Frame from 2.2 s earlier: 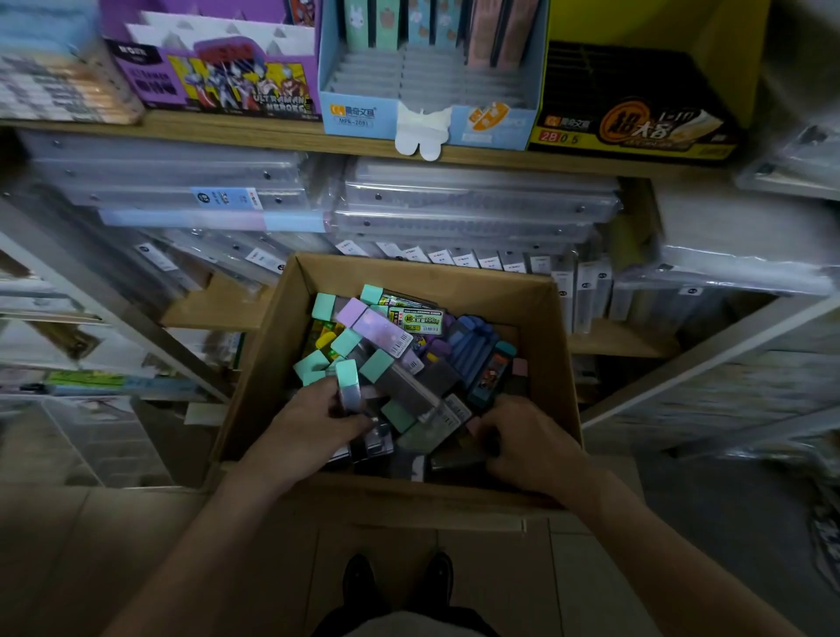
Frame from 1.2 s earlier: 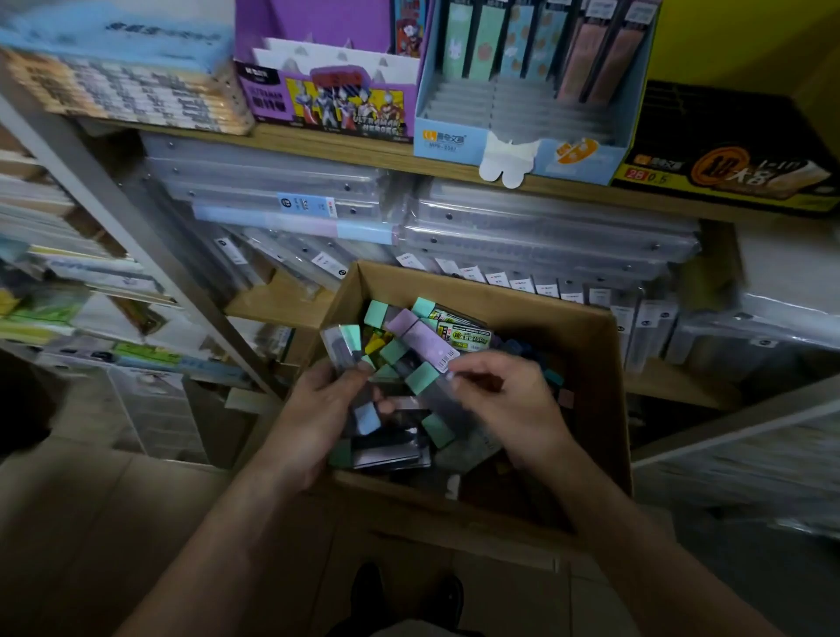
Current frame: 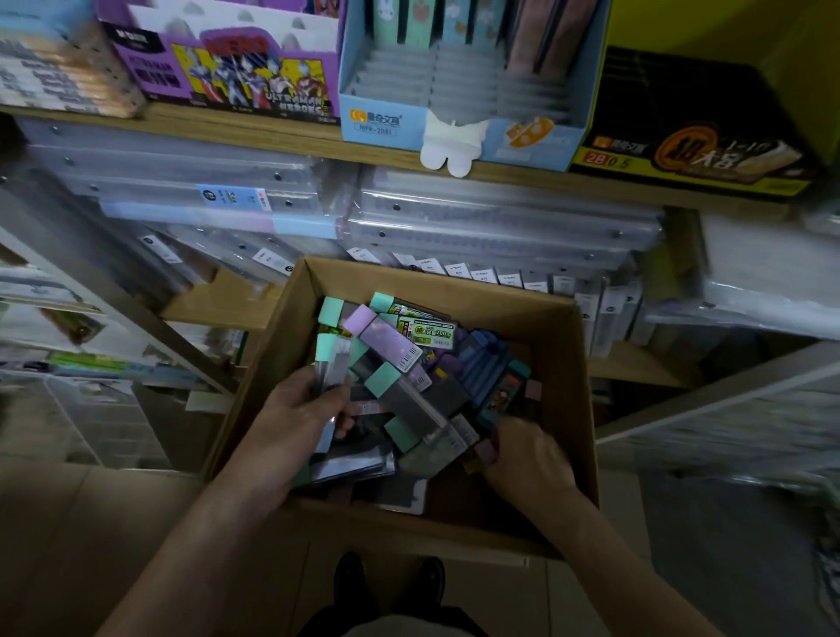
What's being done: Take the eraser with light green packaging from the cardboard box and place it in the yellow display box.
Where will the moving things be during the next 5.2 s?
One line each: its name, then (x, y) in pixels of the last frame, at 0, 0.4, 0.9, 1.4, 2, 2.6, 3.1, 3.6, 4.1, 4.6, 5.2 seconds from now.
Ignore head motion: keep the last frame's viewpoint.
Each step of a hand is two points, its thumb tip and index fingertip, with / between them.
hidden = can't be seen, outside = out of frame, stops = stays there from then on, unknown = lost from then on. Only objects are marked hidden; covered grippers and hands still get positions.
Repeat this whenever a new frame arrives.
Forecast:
slim green-capped lead case: (324, 361) (398, 378) (378, 372) (365, 375) (383, 348) (435, 309) (405, 154) outside outside outside outside
slim blue-capped lead case: (333, 391) (404, 411) (389, 386) (378, 387) (397, 369) (453, 331) (431, 185) outside outside outside outside
slim pink lead case: (480, 456) (433, 421) (409, 393) (392, 389) (414, 362) (479, 312) (476, 149) outside outside outside outside
slim pink lead case: (532, 398) (532, 398) (532, 398) (516, 405) (434, 385) (482, 350) (480, 219) (414, 48) outside outside outside
left hand: (348, 385)/(358, 392) (413, 397)/(424, 391) (395, 386)/(401, 393) (394, 409)/(391, 408) (418, 368)/(427, 348) (490, 330)/(482, 308) (475, 198)/(488, 162) outside outside outside outside
right hand: (482, 438)/(496, 442) (433, 398)/(438, 391) (501, 435)/(516, 399) (508, 432)/(516, 400) (440, 389)/(430, 365) (487, 357)/(495, 332) (513, 181)/(496, 181) outside/(439, 25) outside outside outside

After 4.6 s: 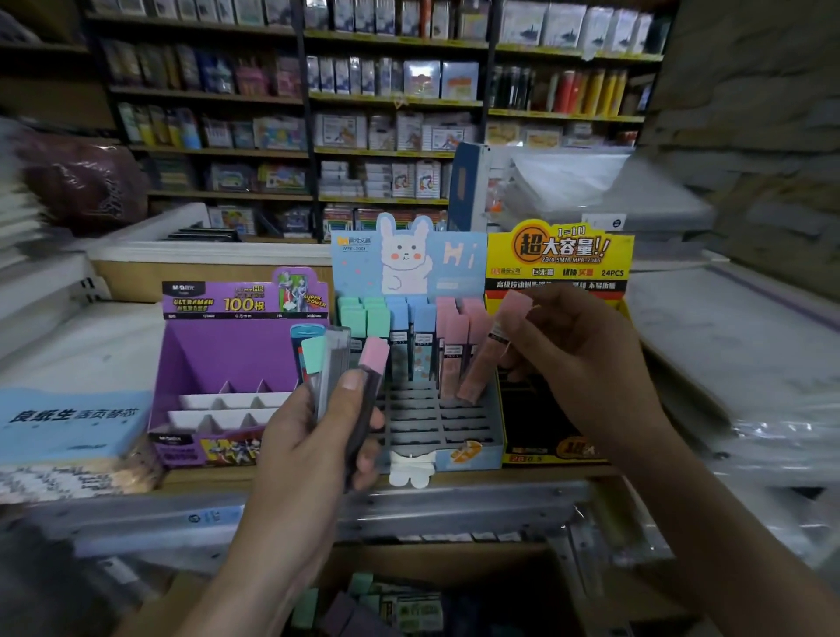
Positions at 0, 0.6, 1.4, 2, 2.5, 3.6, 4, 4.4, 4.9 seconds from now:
slim green-capped lead case: (315, 370) (324, 368) (346, 373) (340, 377) (331, 377) (335, 380) (359, 389) (306, 379) (311, 359)
slim blue-capped lead case: (333, 381) (344, 380) (370, 382) (366, 382) (361, 392) (368, 399) (402, 388) (403, 382) (417, 405)
slim pink lead case: (366, 394) (374, 393) (397, 403) (438, 379) (459, 355) (456, 368) stops
slim pink lead case: (493, 348) (484, 366) (475, 381) stops
left hand: (353, 376)/(364, 393) (373, 384)/(375, 394) (391, 399)/(401, 392) (372, 384)/(378, 419) (363, 404)/(363, 418) (363, 402)/(370, 413) (407, 417)/(399, 388) (371, 408)/(361, 395) (383, 390)/(367, 380)
right hand: (508, 316)/(507, 312) (493, 343)/(497, 318) (469, 340)/(468, 335) (460, 327)/(472, 306) (478, 318)/(474, 304) (464, 337)/(458, 319) (429, 324)/(426, 350) (443, 361)/(449, 354) (397, 395)/(390, 381)

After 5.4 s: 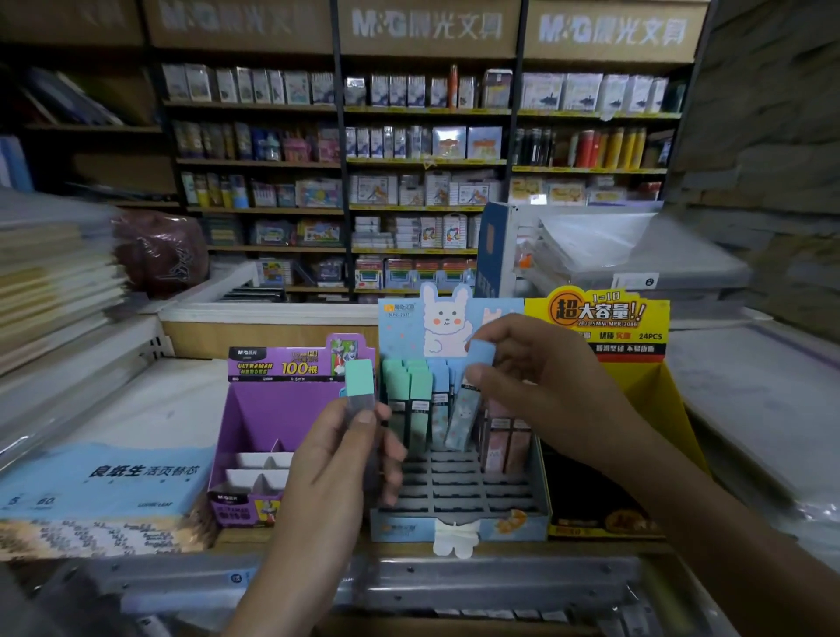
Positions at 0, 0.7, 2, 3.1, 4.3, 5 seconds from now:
slim green-capped lead case: (362, 407) (366, 400) (364, 419) (394, 412) (388, 429) (388, 429)
slim blue-capped lead case: (467, 397) (444, 402) (436, 414) stops
left hand: (365, 411)/(391, 420) (372, 405)/(398, 403) (353, 386)/(390, 386) (402, 404)/(404, 393) (389, 444)/(393, 441) outside
right hand: (469, 372)/(474, 358) (442, 370)/(441, 359) (544, 411)/(545, 399) (586, 469)/(610, 515) (589, 465)/(598, 500) outside

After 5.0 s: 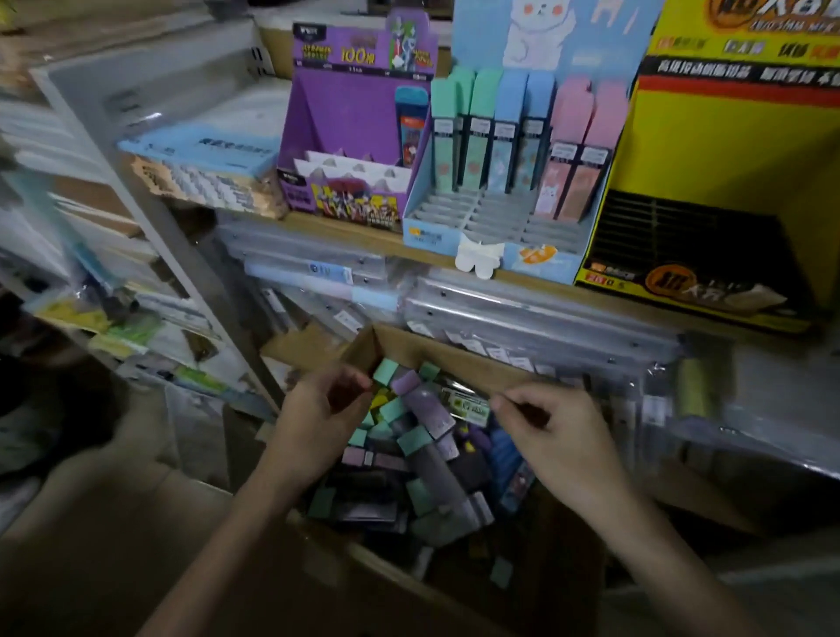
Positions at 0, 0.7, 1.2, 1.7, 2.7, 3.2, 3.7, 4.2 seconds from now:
slim green-capped lead case: hidden (357, 441) (370, 461) (367, 429) (298, 424) (299, 424) (352, 408) hidden
slim pink lead case with rabbit print: (374, 460) (374, 460) (374, 460) (374, 460) (380, 474) (386, 435) (347, 436) (287, 426)
wide dark case with green cap: (432, 465) (401, 454) (423, 482) (447, 511) (447, 511) (447, 511) (446, 507) (444, 502)
left hand: (368, 393)/(369, 387) (332, 460)/(335, 427) (310, 468)/(312, 430) (346, 463)/(340, 439) (309, 450)/(307, 426) (318, 448)/(314, 434) (354, 427)/(363, 440) (299, 420)/(307, 428)
right hand: (497, 398)/(493, 415) (393, 452)/(391, 437) (375, 470)/(381, 443) (366, 439)/(374, 434) (409, 469)/(405, 464) (402, 457)/(402, 450) (376, 471)/(370, 460) (456, 521)/(440, 479)

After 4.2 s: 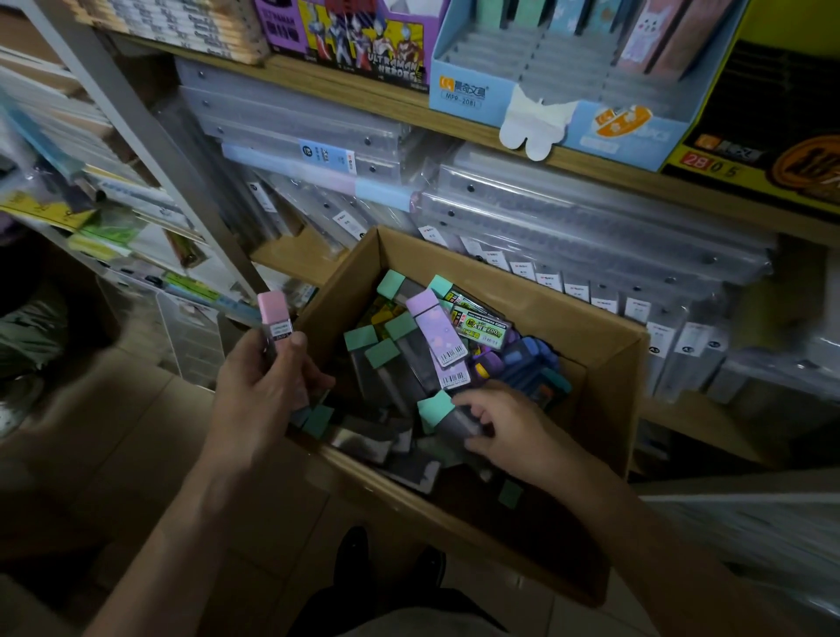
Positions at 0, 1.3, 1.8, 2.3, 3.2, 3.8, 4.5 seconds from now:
slim green-capped lead case: hidden hidden (292, 325) (300, 312) (224, 324) (229, 323) (326, 330)
slim pink lead case with rabbit print: (281, 339) (290, 343) (307, 334) (316, 312) (236, 325) (243, 329) (340, 332)
slim green-capped lead case: hidden (502, 479) (450, 392) (328, 332) (255, 334) (262, 335) (361, 338)
slim green-capped lead case: hidden hidden hidden hidden (345, 401) (383, 401) (431, 350)
wide dark case with green cap: (457, 426) (516, 422) (516, 422) (516, 422) (516, 422) (516, 422) hidden
left hand: (294, 333)/(304, 341) (305, 344)/(312, 358) (319, 344)/(327, 345) (329, 330)/(341, 332) (262, 338)/(273, 344) (268, 339)/(279, 351) (371, 350)/(375, 347)
right hand: (465, 442)/(449, 400) (509, 464)/(495, 452) (467, 363)/(457, 362) (350, 310)/(343, 295) (372, 415)/(363, 391) (396, 419)/(390, 408) (438, 352)/(420, 339)

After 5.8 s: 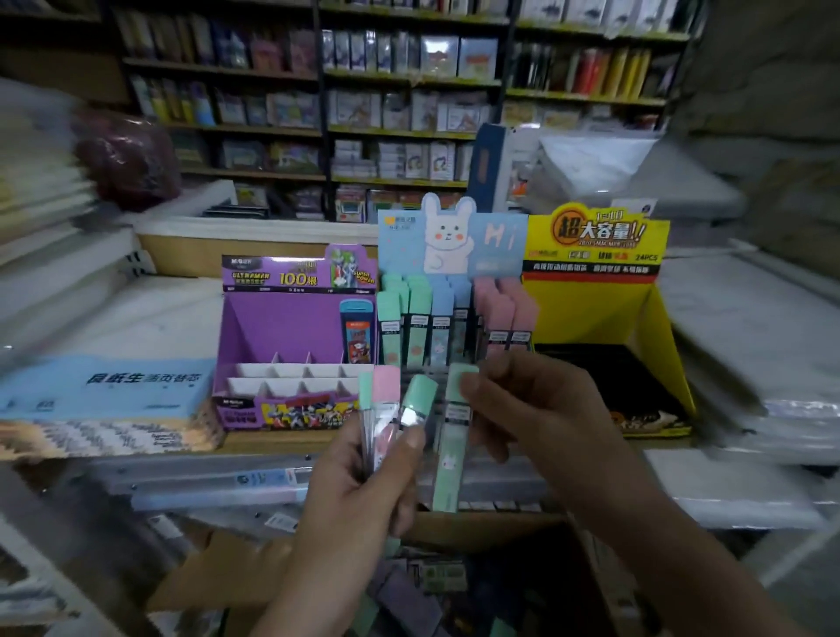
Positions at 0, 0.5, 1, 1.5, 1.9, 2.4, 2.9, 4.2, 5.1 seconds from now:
slim green-capped lead case: (366, 414) (319, 356) (314, 351) (312, 355) (340, 343) (362, 340) (291, 347) (322, 353) (425, 364)
slim pink lead case with rabbit print: (386, 415) (338, 359) (335, 353) (334, 355) (361, 343) (383, 342) (317, 360) (349, 360) (524, 312)
slim green-capped lead case: (411, 423) (363, 391) (362, 385) (363, 384) (393, 377) (418, 375) (420, 326) (417, 343) (432, 307)
slim green-capped lead case: (453, 437) (444, 308) (424, 323) (415, 329) (439, 297) stops
left hand: (418, 430)/(417, 426) (361, 374)/(371, 381) (356, 369)/(367, 377) (359, 368)/(372, 372) (389, 361)/(397, 357) (402, 348)/(420, 358) (326, 358)/(349, 373) (358, 357)/(369, 380) (433, 354)/(458, 373)
right hand: (467, 381)/(475, 402) (458, 278)/(462, 278) (439, 287)/(438, 276) (427, 292)/(411, 291) (448, 273)/(439, 272) (441, 322)/(428, 300) (437, 278)/(437, 266) (412, 295)/(403, 285) (558, 269)/(561, 258)

